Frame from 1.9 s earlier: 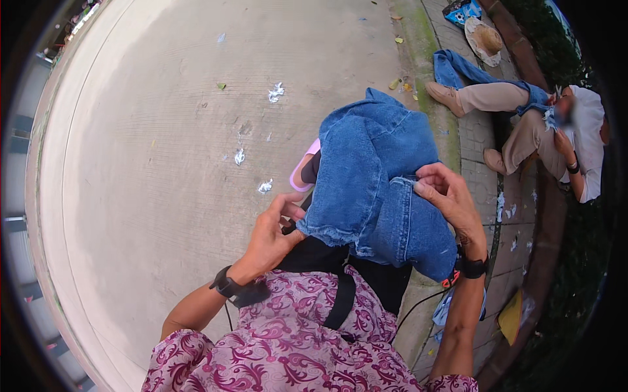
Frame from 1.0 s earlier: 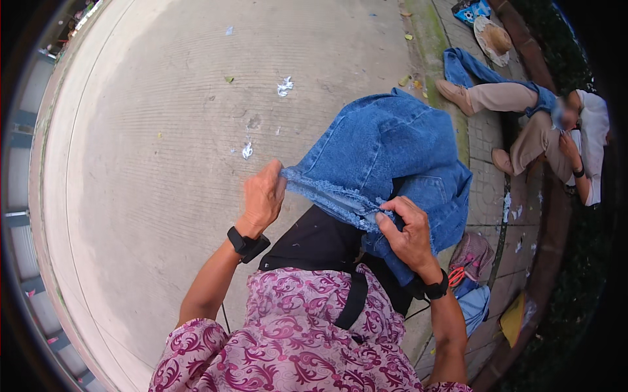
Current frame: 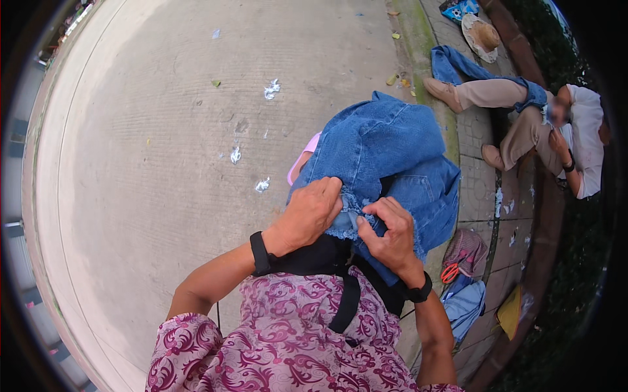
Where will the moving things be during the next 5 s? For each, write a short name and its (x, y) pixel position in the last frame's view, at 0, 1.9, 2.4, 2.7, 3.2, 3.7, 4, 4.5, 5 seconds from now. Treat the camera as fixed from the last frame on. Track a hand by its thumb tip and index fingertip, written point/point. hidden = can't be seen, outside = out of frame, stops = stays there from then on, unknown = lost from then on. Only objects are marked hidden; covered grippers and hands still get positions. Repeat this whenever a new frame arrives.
blue jeans with frayed hems: (380, 171) (375, 177) (370, 184) (371, 183) (378, 176) (381, 173) (379, 173) (383, 175) (389, 177)
left hand: (338, 201)/(337, 193) (296, 214)/(299, 196) (286, 209)/(289, 224) (317, 231)/(312, 219) (329, 234)/(324, 226) (336, 237)/(331, 231) (336, 239)/(329, 235) (338, 241)/(332, 233) (340, 242)/(334, 232)
right hand: (362, 220)/(368, 214) (353, 225)/(346, 214) (370, 228)/(366, 219) (361, 231)/(361, 217) (335, 233)/(339, 229) (343, 232)/(340, 221) (350, 213)/(353, 208) (348, 227)/(351, 221) (352, 231)/(354, 225)

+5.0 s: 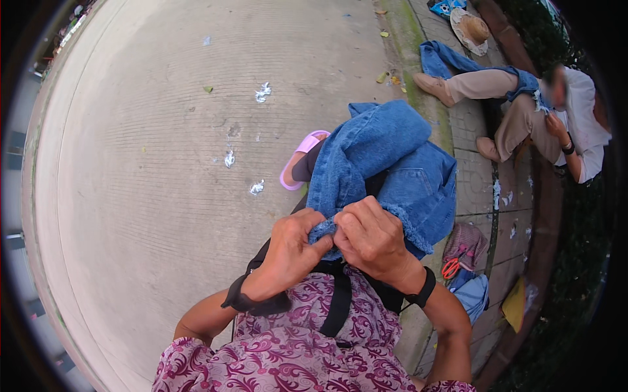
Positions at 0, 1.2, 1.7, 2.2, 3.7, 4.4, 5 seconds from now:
blue jeans with frayed hems: (378, 171) (382, 177) (383, 180) (384, 181) (394, 189) (382, 191) (380, 189)
left hand: (331, 239)/(325, 230) (305, 244)/(309, 235) (313, 242)/(311, 229) (326, 248)/(322, 235) (271, 188)/(285, 171) outside outside
right hand: (342, 228)/(344, 222) (346, 233)/(348, 231) (349, 232)/(350, 218) (361, 214)/(355, 217) (404, 246)/(400, 239) (401, 237)/(397, 233) (392, 235)/(390, 231)

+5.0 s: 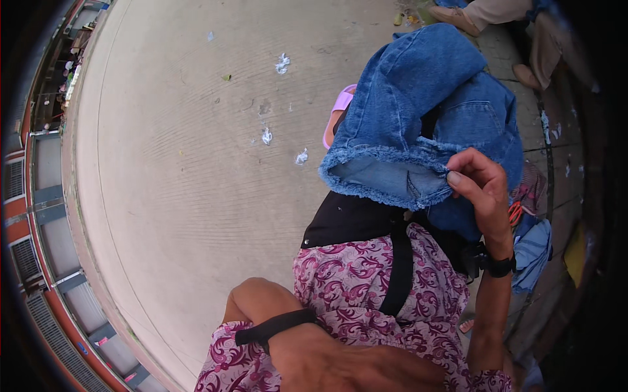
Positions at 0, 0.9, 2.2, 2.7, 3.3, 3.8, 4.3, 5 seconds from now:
blue jeans with frayed hems: (427, 122) (438, 115) (470, 122) (467, 122) (461, 119) (465, 119) (459, 124) (460, 125)
left hand: outside (376, 169)/(376, 142) (460, 189)/(458, 193) (457, 189)/(452, 191) (448, 188)/(445, 186) (449, 190)/(443, 185) (445, 193)/(450, 177) (422, 184)/(427, 176)
right hand: (451, 174)/(448, 170) (442, 196)/(446, 185) (482, 161)/(483, 159) (471, 185)/(474, 174) (469, 183)/(473, 176) (471, 185)/(476, 176) (539, 236)/(551, 227) (468, 204)/(478, 192)

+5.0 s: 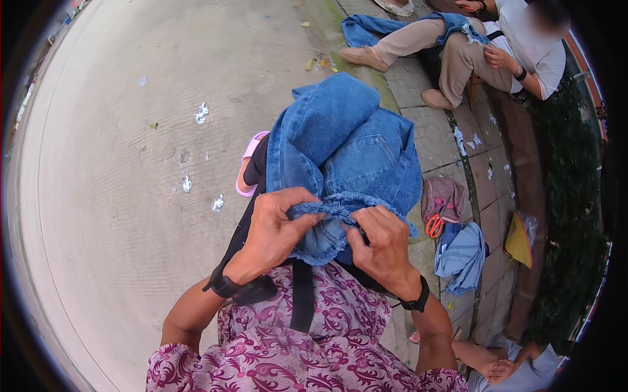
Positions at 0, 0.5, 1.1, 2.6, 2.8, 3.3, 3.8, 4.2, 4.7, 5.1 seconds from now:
left hand: (310, 216)/(314, 208) (341, 220)/(339, 214) (322, 186)/(327, 201) (320, 207)/(326, 209) (324, 218)/(329, 208) (326, 218)/(329, 210) (329, 218)/(332, 215) (312, 225)/(310, 218) (318, 219)/(317, 218) (319, 217)/(313, 216)
right hand: (356, 226)/(364, 214) (406, 223)/(410, 203) (389, 194)/(391, 190) (347, 205)/(348, 193) (349, 216)/(346, 191) (347, 215)/(347, 192) (343, 209)/(343, 197) (341, 205)/(340, 197) (332, 211)/(322, 180) (335, 207)/(334, 188)

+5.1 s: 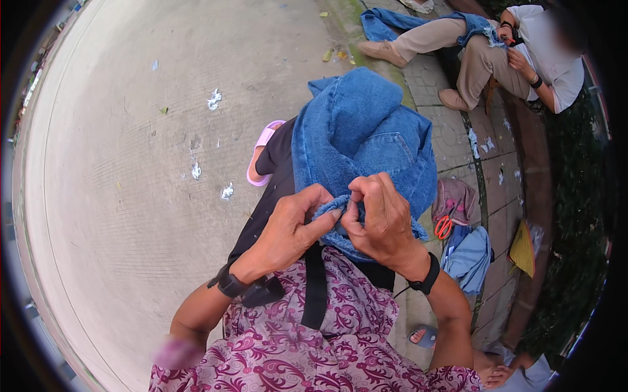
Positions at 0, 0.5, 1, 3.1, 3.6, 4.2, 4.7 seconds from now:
blue jeans with frayed hems: (362, 154) (361, 156) (360, 157) (347, 170) (347, 166) (342, 162) (335, 160)
left hand: (335, 215)/(329, 213) (330, 218)/(324, 218) (328, 231)/(325, 227) (294, 246)/(321, 230) (295, 240)/(289, 236) (279, 227)/(270, 232) (270, 231)/(271, 226)
right hand: (353, 205)/(353, 186) (375, 187)/(380, 174) (372, 205)/(357, 180) (479, 262)/(479, 247) (374, 240)/(381, 234) (355, 243)/(366, 224) (328, 245)/(334, 223)

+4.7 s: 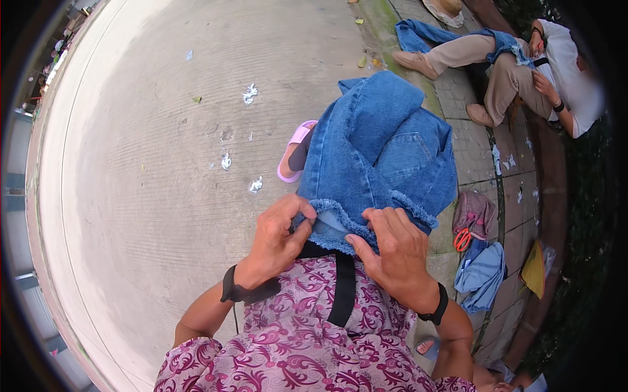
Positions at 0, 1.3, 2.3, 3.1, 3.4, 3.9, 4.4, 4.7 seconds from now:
blue jeans with frayed hems: (376, 159) (361, 165) (362, 164) (367, 165) (367, 166) (370, 167) (371, 164) (381, 161)
left hand: (306, 222)/(309, 217) (297, 246)/(296, 242) (298, 245)/(288, 242) (300, 247)/(294, 240) (300, 248)/(295, 241) (295, 246)/(291, 238) (302, 239)/(298, 229) (325, 230)/(326, 222)
right hand: (362, 240)/(370, 219) (335, 244)/(335, 238) (383, 211)/(381, 201) (335, 248)/(341, 223) (326, 246)/(321, 221) (328, 272)/(325, 252) (332, 237)/(330, 221) (349, 230)/(349, 215)

